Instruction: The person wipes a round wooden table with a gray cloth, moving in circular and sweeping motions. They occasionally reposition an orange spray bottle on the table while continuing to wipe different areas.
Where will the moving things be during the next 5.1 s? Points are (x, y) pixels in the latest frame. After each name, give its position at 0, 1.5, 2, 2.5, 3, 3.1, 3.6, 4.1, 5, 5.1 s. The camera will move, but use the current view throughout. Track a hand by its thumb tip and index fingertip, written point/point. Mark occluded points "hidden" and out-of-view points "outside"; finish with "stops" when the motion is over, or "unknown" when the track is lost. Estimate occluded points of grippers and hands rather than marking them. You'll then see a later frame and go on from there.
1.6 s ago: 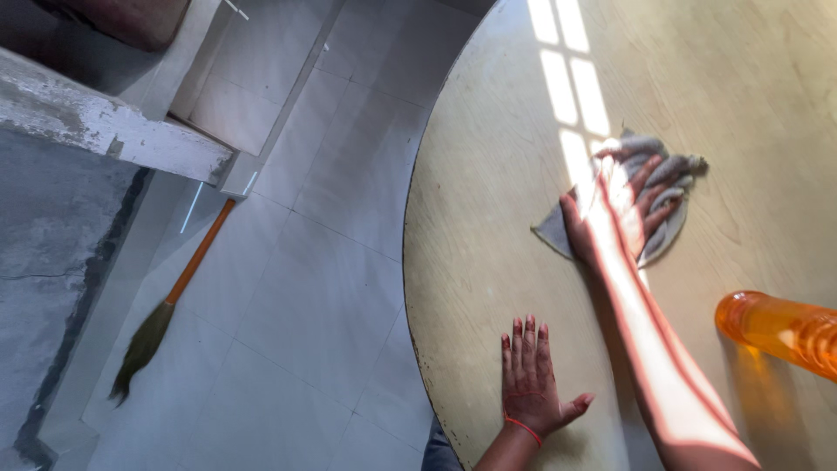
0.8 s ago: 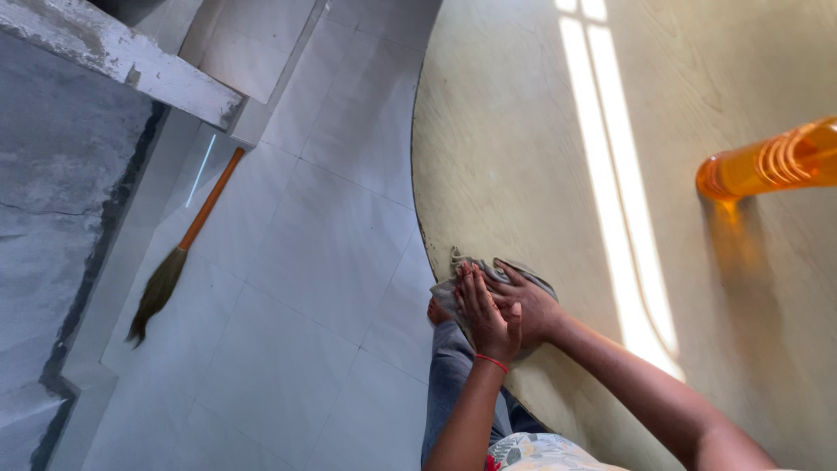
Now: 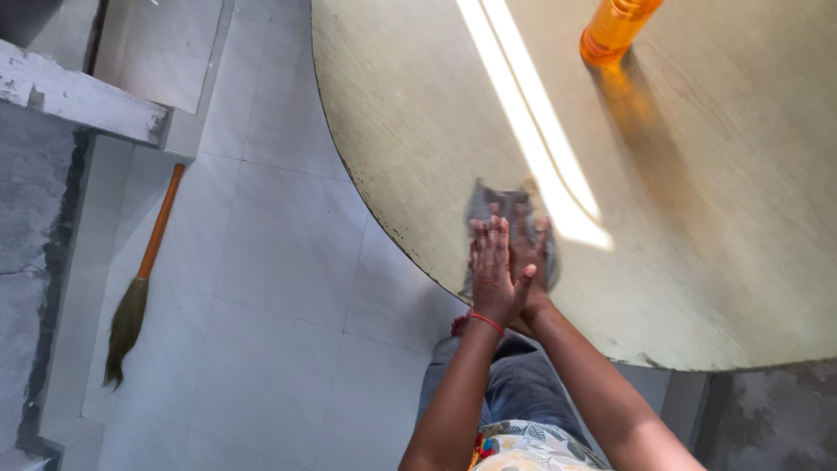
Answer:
gray cloth: (511, 238) (682, 195) (697, 4) (601, 87) outside outside (734, 113) (803, 25) outside outside
orange spray bottle: (617, 24) (617, 24) outside (525, 79) stops
left hand: (537, 269)/(500, 222) (678, 222)/(637, 196) (652, 35)/(586, 14) (523, 99)/(494, 105) (569, 150)/(521, 154) (590, 146)/(536, 148) (777, 146)/(723, 119) (785, 58)/(747, 27) outside outside
right hand: (481, 262)/(490, 221) (656, 234)/(642, 190) (640, 65)/(643, 2) (575, 125)/(552, 85) outside outside (700, 174)/(687, 128) (762, 53)/(769, 1) outside outside

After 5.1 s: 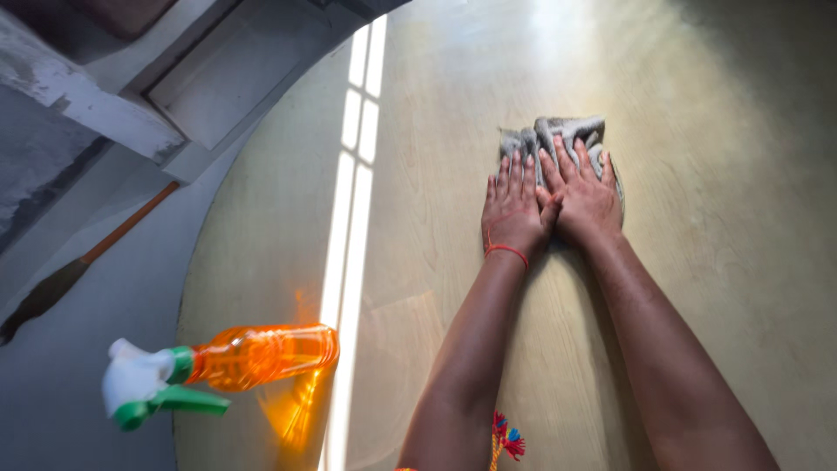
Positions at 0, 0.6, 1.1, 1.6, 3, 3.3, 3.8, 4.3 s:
gray cloth: (556, 170) outside (504, 403) (478, 178) outside (466, 426) (441, 348) outside
left hand: (562, 197)/(527, 159) outside (501, 442)/(461, 369) (471, 200)/(448, 156) outside (466, 437)/(439, 367) (449, 364)/(405, 309) outside
right hand: (536, 194)/(543, 151) outside (466, 416)/(486, 364) (450, 191)/(478, 153) outside (439, 430)/(460, 380) (418, 368)/(425, 320) outside

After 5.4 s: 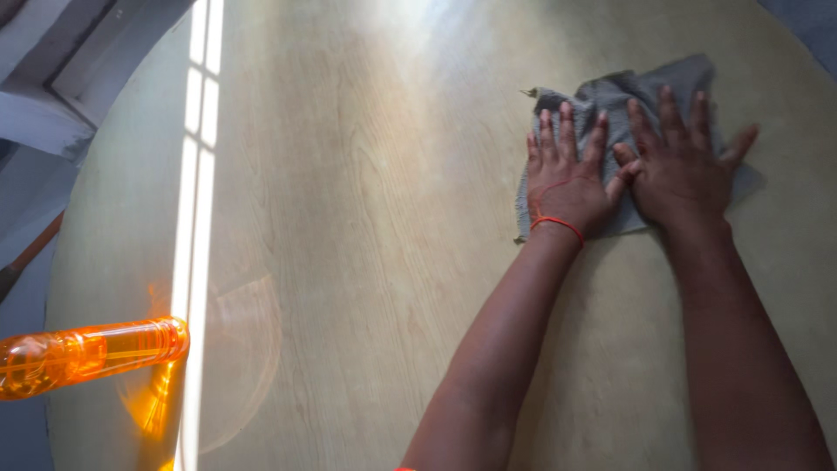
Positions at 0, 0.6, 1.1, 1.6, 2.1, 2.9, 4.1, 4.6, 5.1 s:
gray cloth: (628, 150) (624, 445) outside (558, 260) (534, 134) (780, 390) outside (597, 469) (744, 382)
left hand: (634, 169)/(598, 113) outside/(601, 392) outside/(488, 470) (547, 276)/(504, 211) (537, 153)/(482, 99) (774, 446)/(752, 325) outside outside/(586, 411) (757, 427)/(735, 324)
right hand: (617, 152)/(635, 104) (602, 449)/(641, 410) outside/(531, 469) (518, 254)/(542, 209) (499, 146)/(501, 102) (734, 375)/(799, 333) outside (567, 446)/(627, 416) (714, 379)/(783, 340)

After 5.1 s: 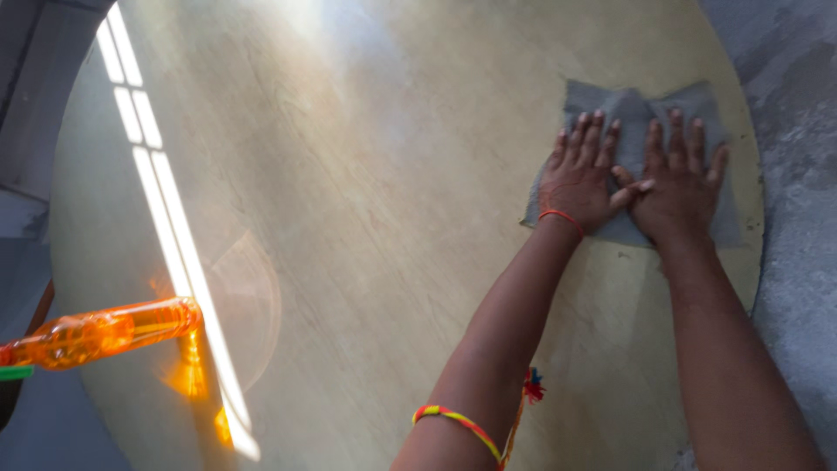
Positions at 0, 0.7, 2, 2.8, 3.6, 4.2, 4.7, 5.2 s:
gray cloth: (634, 164) (567, 416) (323, 417) (311, 229) (327, 449) (261, 388) (245, 335) (193, 374)
orange spray bottle: (81, 338) (81, 338) (81, 338) (81, 338) (81, 338) (81, 338) (81, 338) (121, 297)
left hand: (648, 188)/(612, 121) (576, 469)/(569, 394) (324, 430)/(283, 389) (332, 243)/(282, 210) outside/(316, 414) (246, 401)/(218, 355) (222, 369)/(194, 338) (183, 305)/(166, 281)
right hand: (615, 172)/(654, 123) (548, 431)/(591, 400) (304, 429)/(309, 385) (307, 240)/(312, 205) (308, 454)/(330, 421) (254, 393)/(250, 349) (212, 353)/(213, 312) (147, 393)/(163, 345)

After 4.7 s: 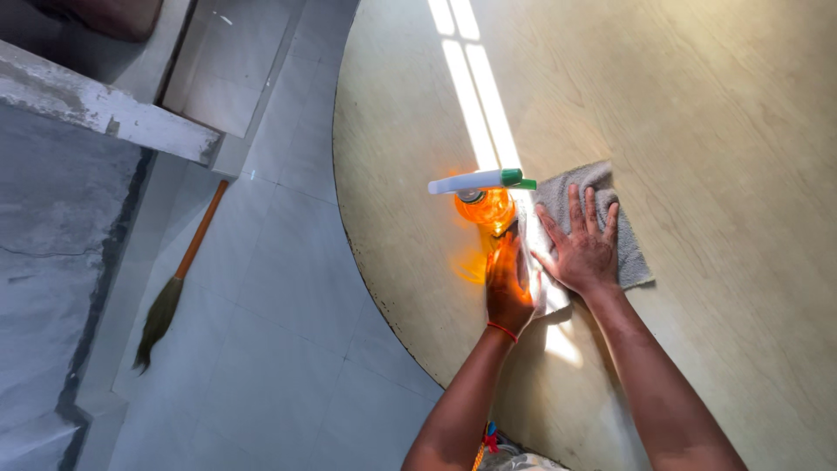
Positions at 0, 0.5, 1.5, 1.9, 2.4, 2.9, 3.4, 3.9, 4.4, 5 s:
gray cloth: (579, 235) (517, 272) (667, 303) (540, 292) (714, 386) (548, 299) (792, 418) (560, 356) (576, 395) (499, 298)
orange spray bottle: (484, 203) (497, 175) (657, 125) stops
left hand: (537, 271)/(509, 238) (520, 199)/(485, 177) (506, 244)/(512, 206) (510, 250)/(511, 213) (509, 251)/(513, 208) (509, 250)/(514, 211) (510, 250)/(517, 209) (511, 255)/(515, 211) (510, 257)/(506, 223) (430, 214)/(434, 177)
right hand: (530, 254)/(537, 212) (464, 287)/(476, 243) (632, 290)/(676, 270) (499, 283)/(526, 262) (667, 361)/(712, 358) (504, 284)/(526, 263) (785, 389)/(831, 393) (510, 338)/(541, 323) (571, 377)/(599, 365) (476, 289)/(499, 274)

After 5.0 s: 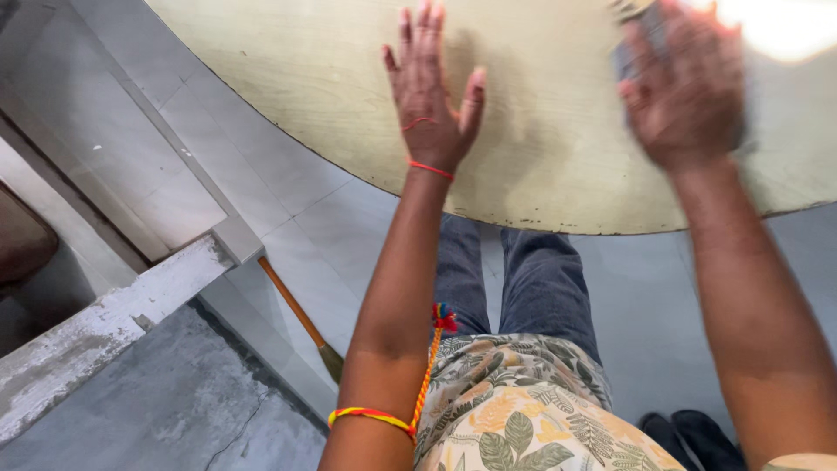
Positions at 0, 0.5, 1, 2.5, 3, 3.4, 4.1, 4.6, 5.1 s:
gray cloth: (674, 65) (576, 156) (626, 83) outside (766, 41) outside outside (380, 63) (397, 95)
left hand: (479, 68)/(435, 11) (440, 94)/(389, 36) (431, 102)/(385, 46) (436, 95)/(386, 39) (443, 91)/(390, 39) (435, 89)/(381, 39) (448, 97)/(361, 32) (402, 111)/(320, 59) (296, 74)/(251, 28)
right hand: (626, 90)/(639, 37) (523, 181)/(547, 141) (582, 74)/(617, 13) outside (746, 17)/outside outside outside (370, 110)/(343, 95) (366, 157)/(340, 124)

